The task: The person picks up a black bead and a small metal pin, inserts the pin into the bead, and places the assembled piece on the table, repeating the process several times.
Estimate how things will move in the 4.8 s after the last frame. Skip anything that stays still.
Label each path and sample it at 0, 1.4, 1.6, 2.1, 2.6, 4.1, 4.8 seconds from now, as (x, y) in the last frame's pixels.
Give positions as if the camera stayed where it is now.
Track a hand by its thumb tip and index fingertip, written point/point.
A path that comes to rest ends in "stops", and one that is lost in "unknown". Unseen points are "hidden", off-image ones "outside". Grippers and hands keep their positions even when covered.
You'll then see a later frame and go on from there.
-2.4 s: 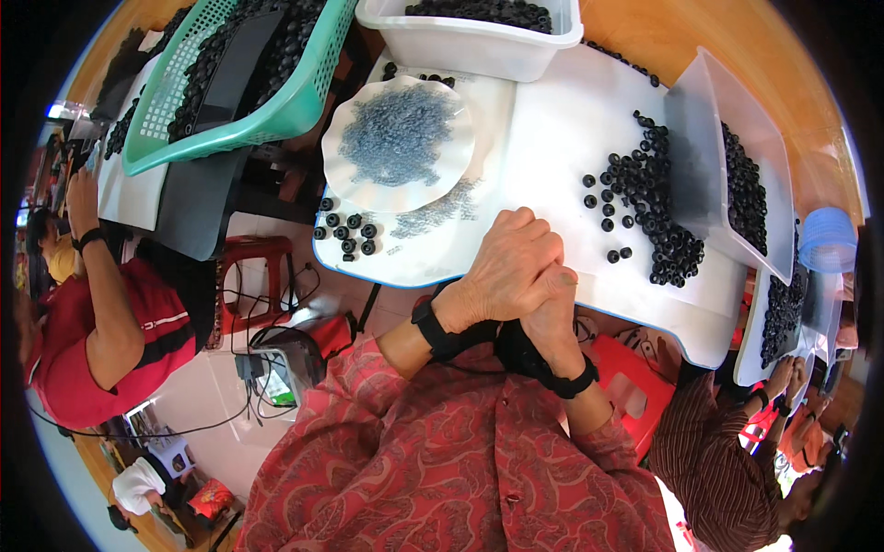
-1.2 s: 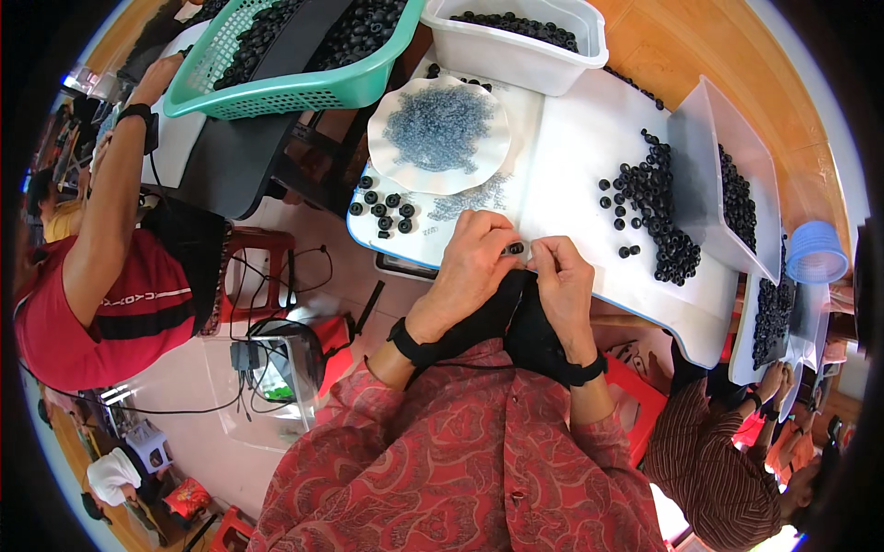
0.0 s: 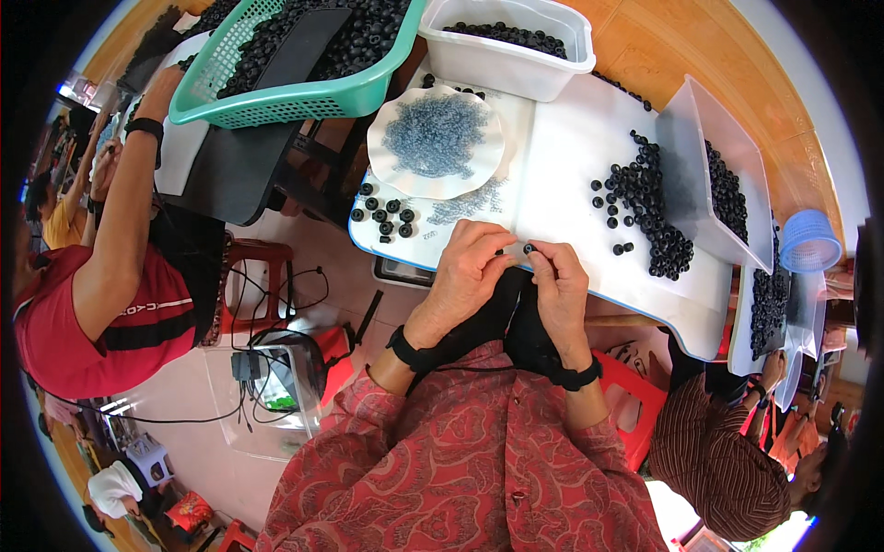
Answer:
round black bead: (500, 253) hidden hidden (515, 250) (483, 237) (489, 264) (525, 269)
small black insert pin: (528, 248) hidden hidden hidden (499, 251) stops
left hand: (506, 259)/(512, 238) (519, 263)/(533, 248) (519, 265)/(533, 249) (513, 258)/(524, 242) (480, 241)/(487, 227) (476, 263)/(492, 250) (510, 268)/(527, 256)
right hand: (533, 256)/(533, 246) (539, 257)/(523, 254) (541, 258)/(524, 255) (537, 257)/(519, 250) (548, 263)/(539, 253) (539, 267)/(542, 263) (549, 274)/(546, 261)

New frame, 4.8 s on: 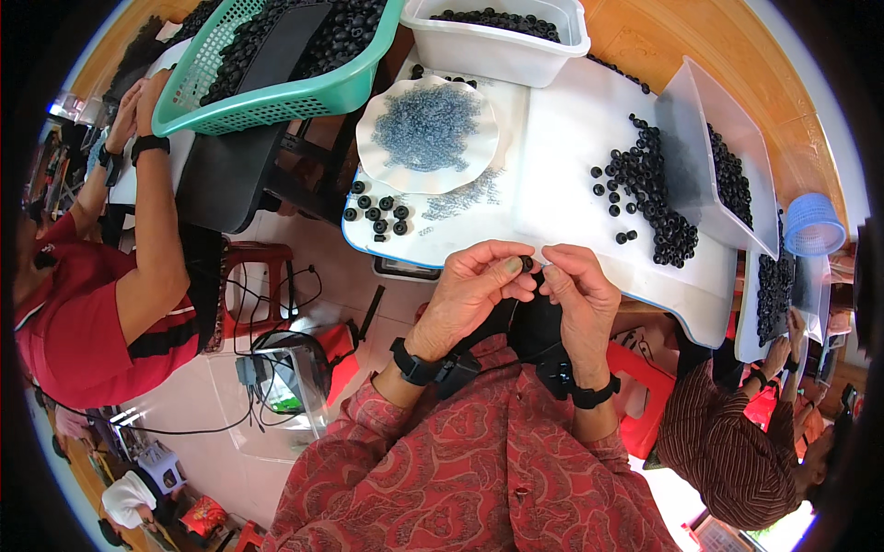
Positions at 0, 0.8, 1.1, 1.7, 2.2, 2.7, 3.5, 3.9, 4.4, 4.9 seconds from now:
round black bead: (526, 262) (526, 263) (524, 265) (519, 261) (511, 264) (456, 250) (536, 251) (567, 253) (592, 264) (597, 271)
small black insert pin: (498, 245) (498, 245) (498, 245) (498, 245) (498, 245) (498, 245) (563, 255) (592, 264) (612, 275) (622, 285)
left hand: (511, 262)/(528, 249) (512, 262)/(526, 246) (508, 261)/(522, 247) (504, 262)/(519, 248) (495, 263)/(512, 251) (440, 248)/(456, 233) (520, 248)/(540, 236) (550, 248)/(570, 237) (576, 258)/(593, 244) (582, 263)/(602, 253)
right hand: (551, 267)/(548, 254) (535, 276)/(533, 253) (539, 272)/(533, 251) (532, 275)/(531, 262) (524, 270)/(523, 260) (508, 254)/(511, 238) (569, 265)/(565, 242) (594, 274)/(595, 255) (606, 284)/(615, 261) (614, 289)/(618, 274)

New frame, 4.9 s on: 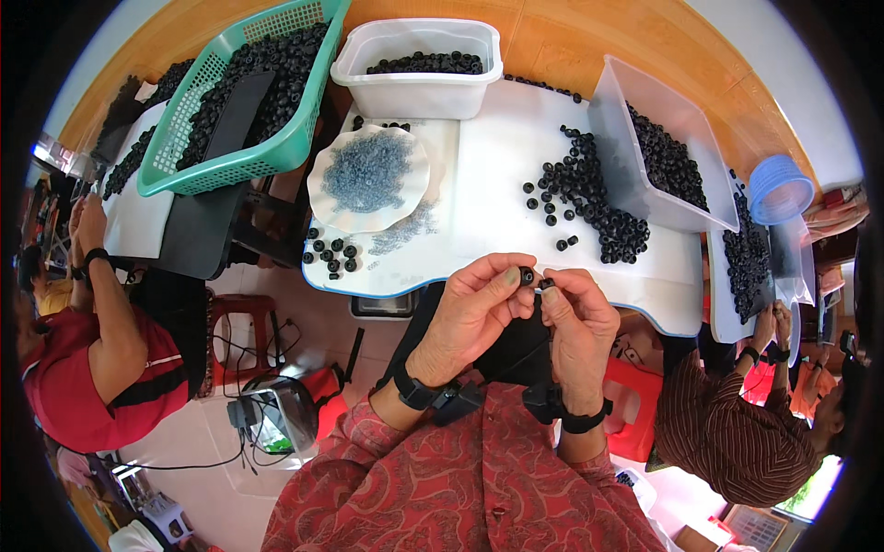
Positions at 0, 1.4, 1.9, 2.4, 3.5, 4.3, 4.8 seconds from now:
left hand: (509, 271)/(529, 258) (502, 275)/(522, 261) (506, 280)/(522, 262) (506, 276)/(521, 256) (510, 289)/(524, 273) (509, 291)/(525, 281) (511, 303)/(528, 291)
right hand: (547, 291)/(547, 275) (535, 290)/(536, 276) (534, 289)/(537, 276) (531, 288)/(529, 270) (530, 300)/(530, 287) (532, 308)/(532, 295) (535, 316)/(538, 305)

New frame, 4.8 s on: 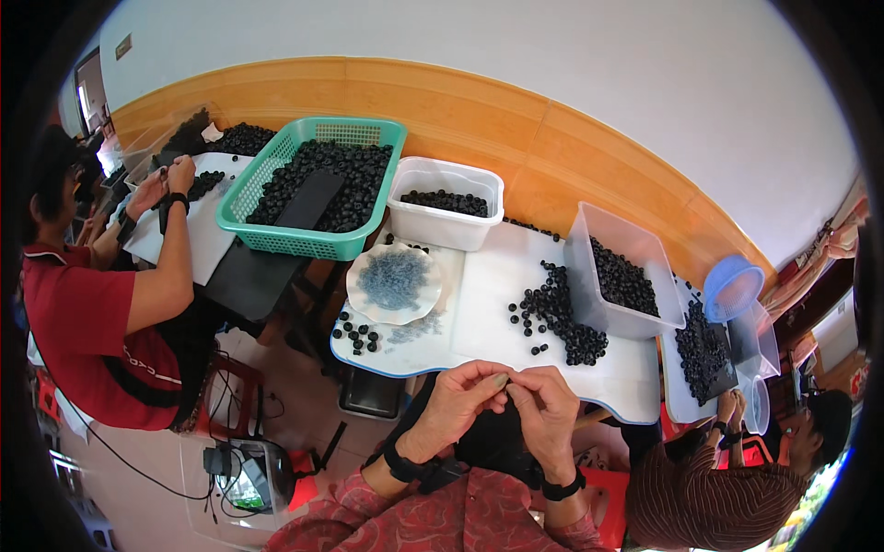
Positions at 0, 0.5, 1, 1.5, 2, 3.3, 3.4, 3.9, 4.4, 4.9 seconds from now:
round black bead: hidden hidden (515, 378) (504, 379) (504, 376) (497, 365) stops
small black insert pin: hidden hidden hidden hidden (514, 374) (508, 361) (508, 360) (503, 358) stops
right hand: (515, 386)/(517, 376) (516, 390)/(517, 380) (517, 387)/(519, 372) (514, 385)/(513, 371) (514, 381)/(513, 370) (511, 364)/(507, 357) (512, 362)/(508, 356) (505, 363)/(503, 353) stops

